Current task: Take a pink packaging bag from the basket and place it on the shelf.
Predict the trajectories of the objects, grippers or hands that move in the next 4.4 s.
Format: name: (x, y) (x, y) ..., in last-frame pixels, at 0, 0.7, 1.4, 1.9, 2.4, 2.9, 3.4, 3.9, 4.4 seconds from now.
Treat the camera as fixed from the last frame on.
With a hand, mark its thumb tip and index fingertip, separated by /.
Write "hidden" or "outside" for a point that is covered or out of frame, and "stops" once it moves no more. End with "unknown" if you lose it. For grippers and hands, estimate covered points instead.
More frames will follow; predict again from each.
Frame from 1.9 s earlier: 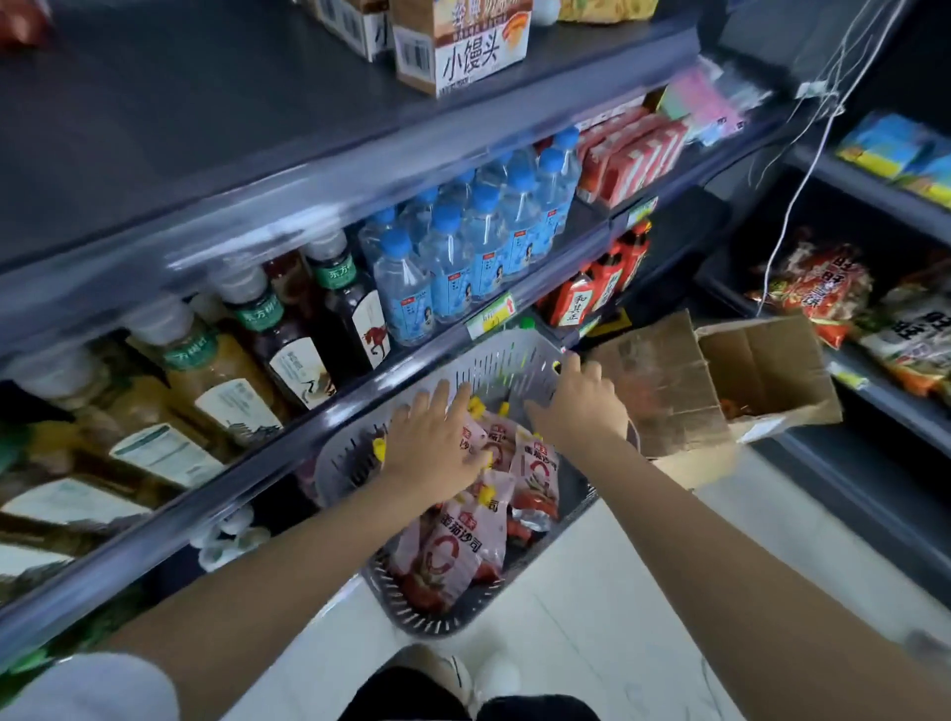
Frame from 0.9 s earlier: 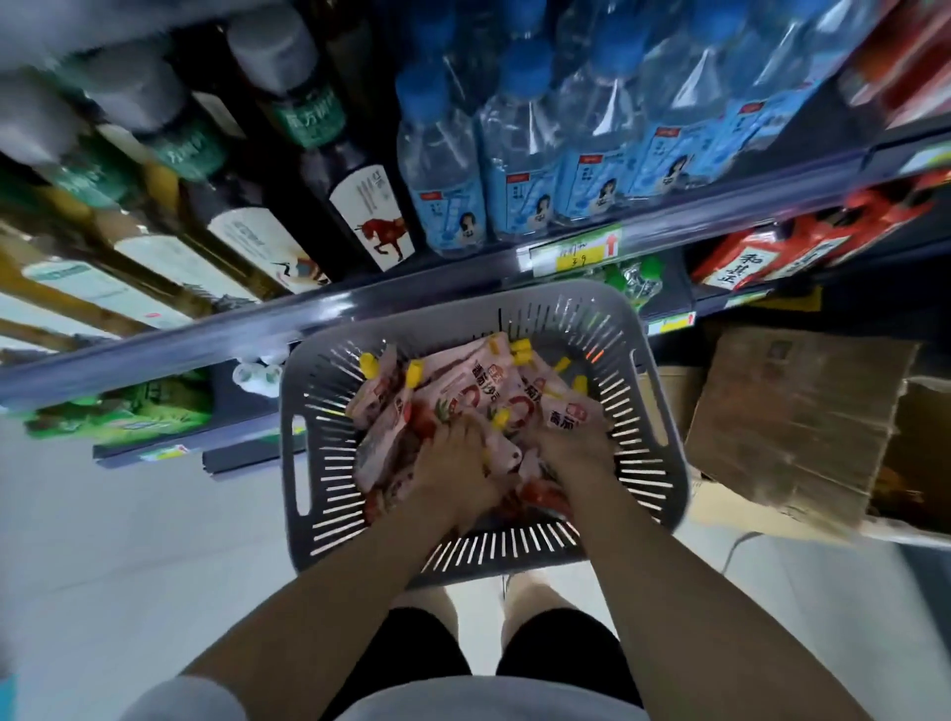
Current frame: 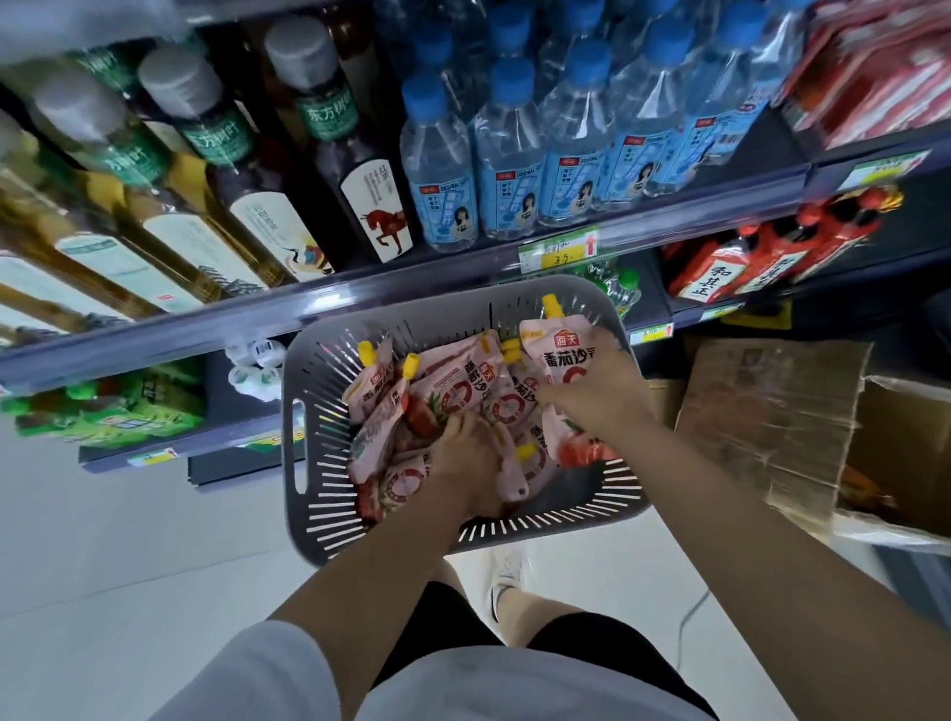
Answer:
pink ketchup pouch with yellow cap: (498, 464) (492, 458) (457, 388) outside hidden hidden hidden hidden outside
pink ketchup pouch with yellow cap: (568, 387) (567, 393) (554, 363) (190, 420) outside hidden outside outside outside
left hand: (508, 498)/(486, 431) (498, 503)/(486, 443) (482, 346)/(485, 345) outside unknown
right hand: (531, 392)/(579, 340) (531, 394)/(583, 339) (522, 361)/(579, 301) outside/(163, 305) unknown

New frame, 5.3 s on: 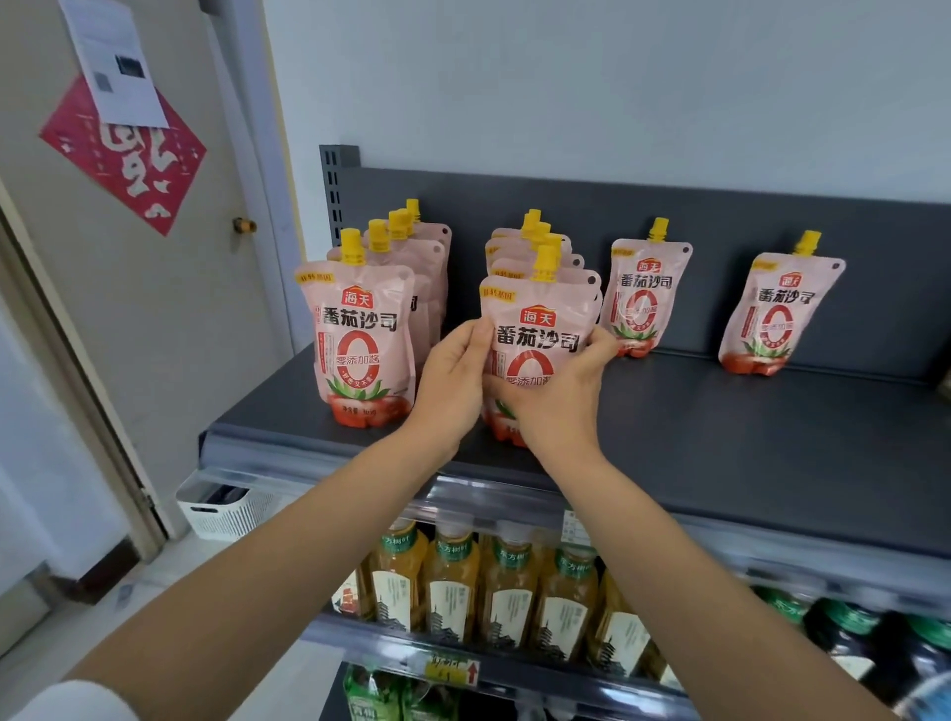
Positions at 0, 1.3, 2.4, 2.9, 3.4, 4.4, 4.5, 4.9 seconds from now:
left hand: (487, 324)/(512, 323) (498, 328)/(461, 265) outside outside outside outside outside outside
right hand: (476, 377)/(567, 325) (580, 332)/(618, 305) outside outside outside outside outside outside

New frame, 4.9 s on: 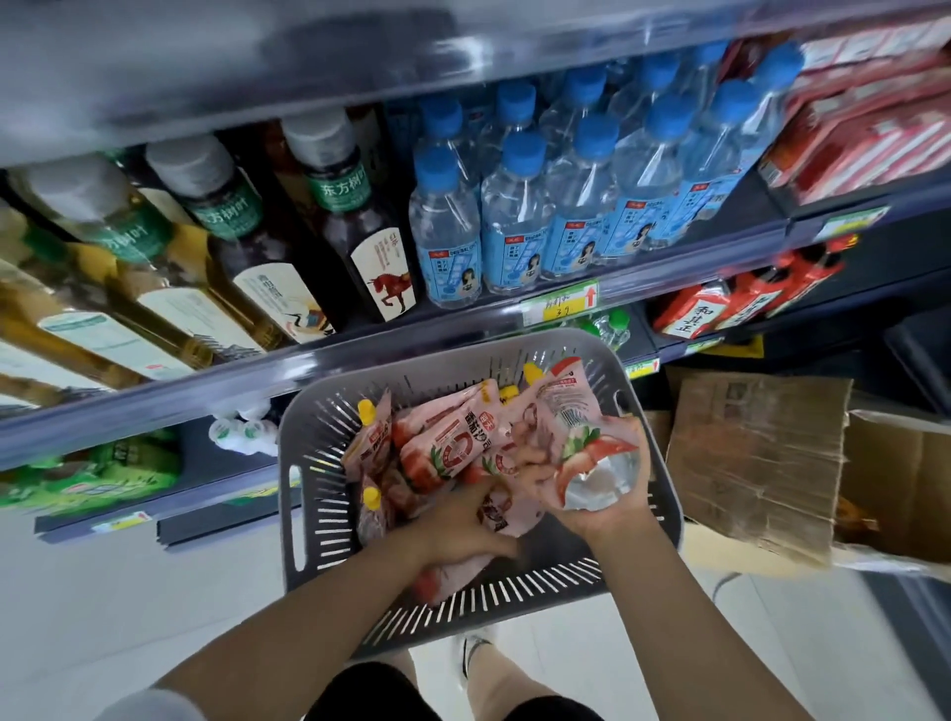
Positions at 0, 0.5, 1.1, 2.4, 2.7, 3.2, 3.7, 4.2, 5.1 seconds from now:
pink ketchup pouch with yellow cap: (478, 532) (452, 508) (410, 498) outside hidden hidden hidden outside outside
pink ketchup pouch with yellow cap: (584, 439) (543, 453) (504, 469) (306, 548) outside hidden hidden hidden outside
left hand: (523, 551)/(510, 482) (471, 452)/(492, 462) (408, 429)/(473, 431) outside/(226, 539) outside unknown
right hand: (584, 430)/(575, 436) (549, 422)/(530, 430) (503, 461)/(498, 406) (278, 468)/(237, 494) unknown

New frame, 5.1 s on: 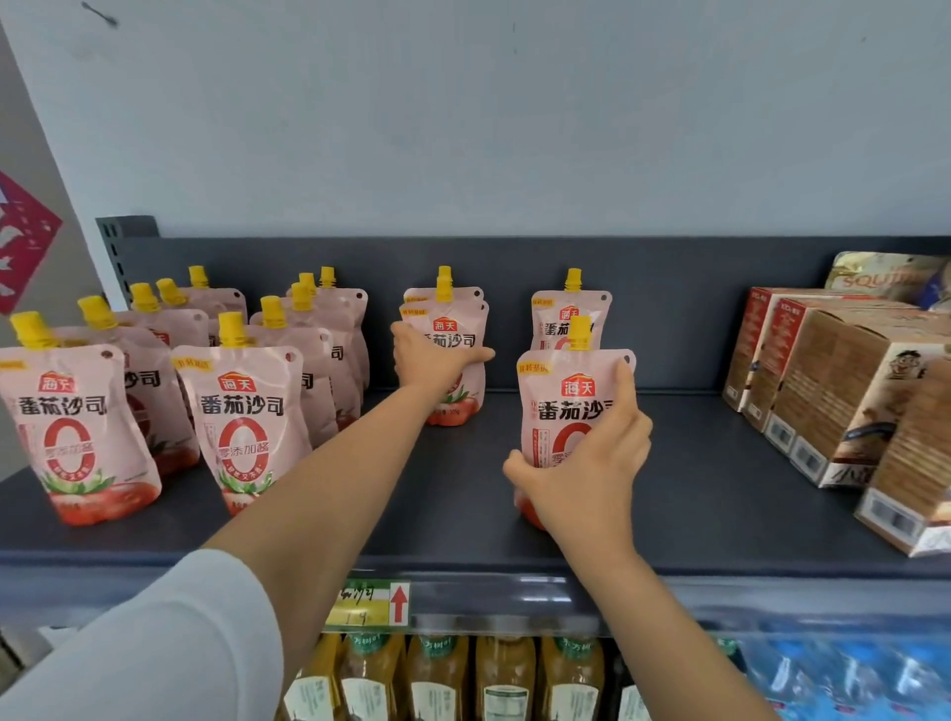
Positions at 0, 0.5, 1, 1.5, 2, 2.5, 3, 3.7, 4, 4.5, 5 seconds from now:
pink ketchup pouch with yellow cap: (447, 361) (446, 361) (447, 354) (442, 359) (428, 307) (428, 307) (428, 307) (428, 307) (428, 307) hidden hidden
pink ketchup pouch with yellow cap: (572, 434) (573, 436) (574, 437) (566, 436) (459, 372) (436, 372) (435, 373) (427, 370) stops
left hand: (491, 347)/(418, 326) (480, 355)/(408, 326) (478, 400)/(395, 331) (459, 395)/(424, 349) (422, 404)/(428, 346) (438, 432)/(392, 328) (443, 432)/(384, 337) (453, 430)/(376, 342) (476, 442)/(421, 316) outside outside
right hand: (514, 454)/(617, 362) (517, 455)/(622, 369) (515, 455)/(622, 369) (507, 443)/(619, 363) (410, 373)/(503, 308) (388, 375)/(477, 336) (399, 383)/(462, 343) (385, 379)/(468, 336) (502, 406)/(582, 339) outside outside

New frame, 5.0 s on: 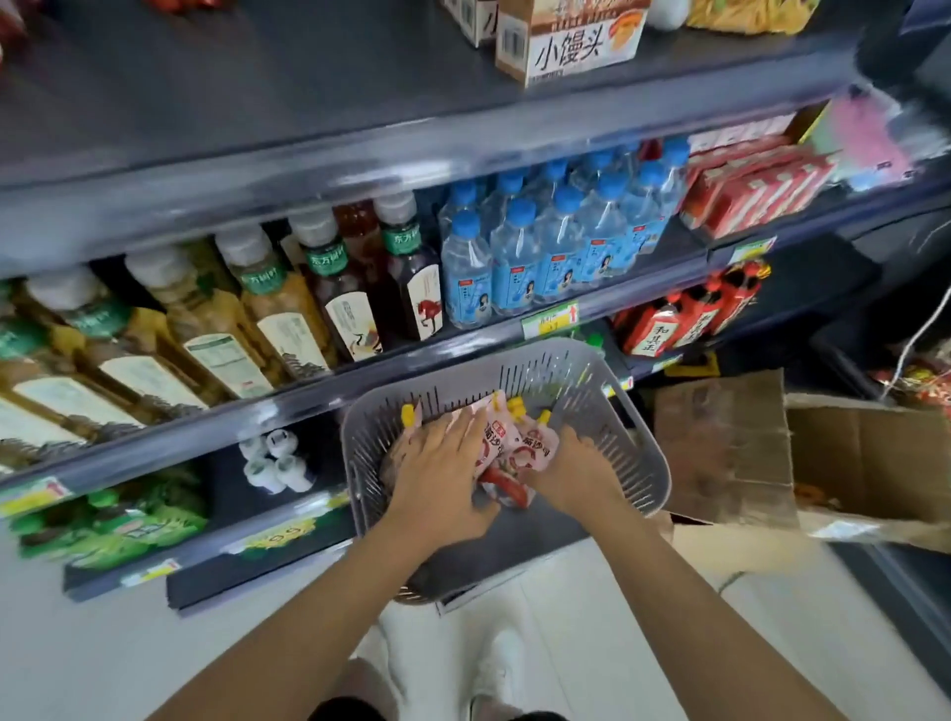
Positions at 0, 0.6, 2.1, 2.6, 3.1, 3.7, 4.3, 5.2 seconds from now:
pink ketchup pouch with yellow cap: hidden hidden hidden (517, 458) (458, 468) hidden hidden hidden
pink ketchup pouch with yellow cap: (523, 458) (529, 446) hidden (572, 458) (575, 434) (89, 244) outside outside
left hand: (499, 493)/(481, 404) (473, 486)/(460, 413) unknown
right hand: (514, 462)/(555, 427) (477, 462)/(535, 435) unknown

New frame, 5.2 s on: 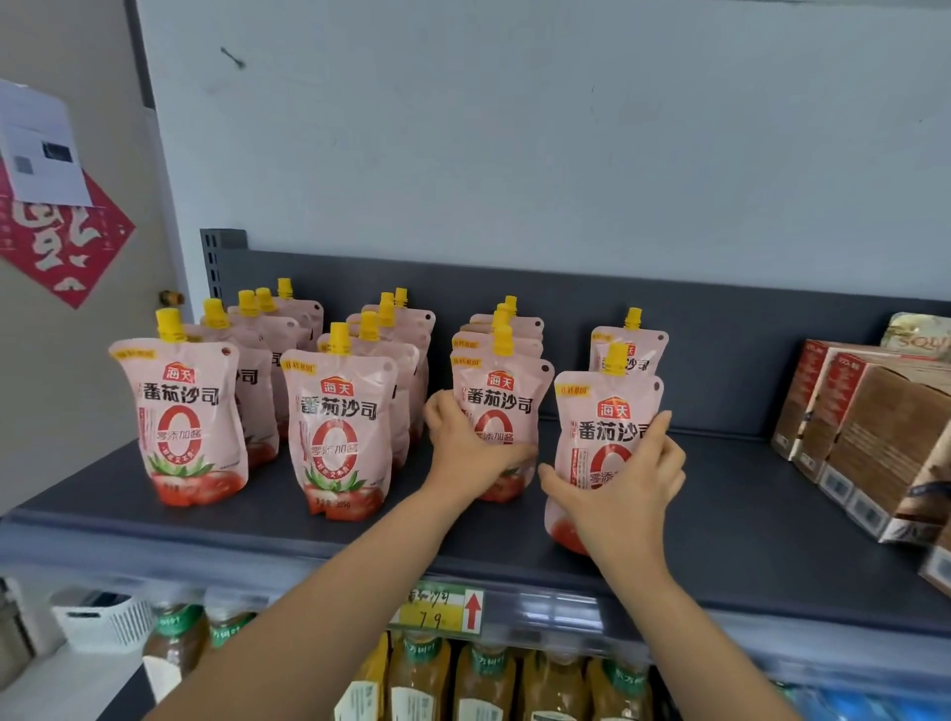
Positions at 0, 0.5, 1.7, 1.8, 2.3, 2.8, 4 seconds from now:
pink ketchup pouch with yellow cap: (498, 421) (516, 440) (472, 424) (472, 424) (472, 424) (472, 424) hidden
pink ketchup pouch with yellow cap: (602, 458) (595, 455) (530, 460) (509, 457) (499, 437) stops
left hand: (533, 450)/(471, 403) (538, 447)/(475, 398) (462, 458)/(468, 413) (480, 485)/(482, 426) (469, 494)/(467, 414) (457, 483)/(445, 391) outside
right hand: (535, 468)/(662, 405) (518, 474)/(639, 418) (529, 443)/(566, 434) (508, 441)/(545, 432) (487, 438)/(534, 412) (526, 468)/(594, 413) outside

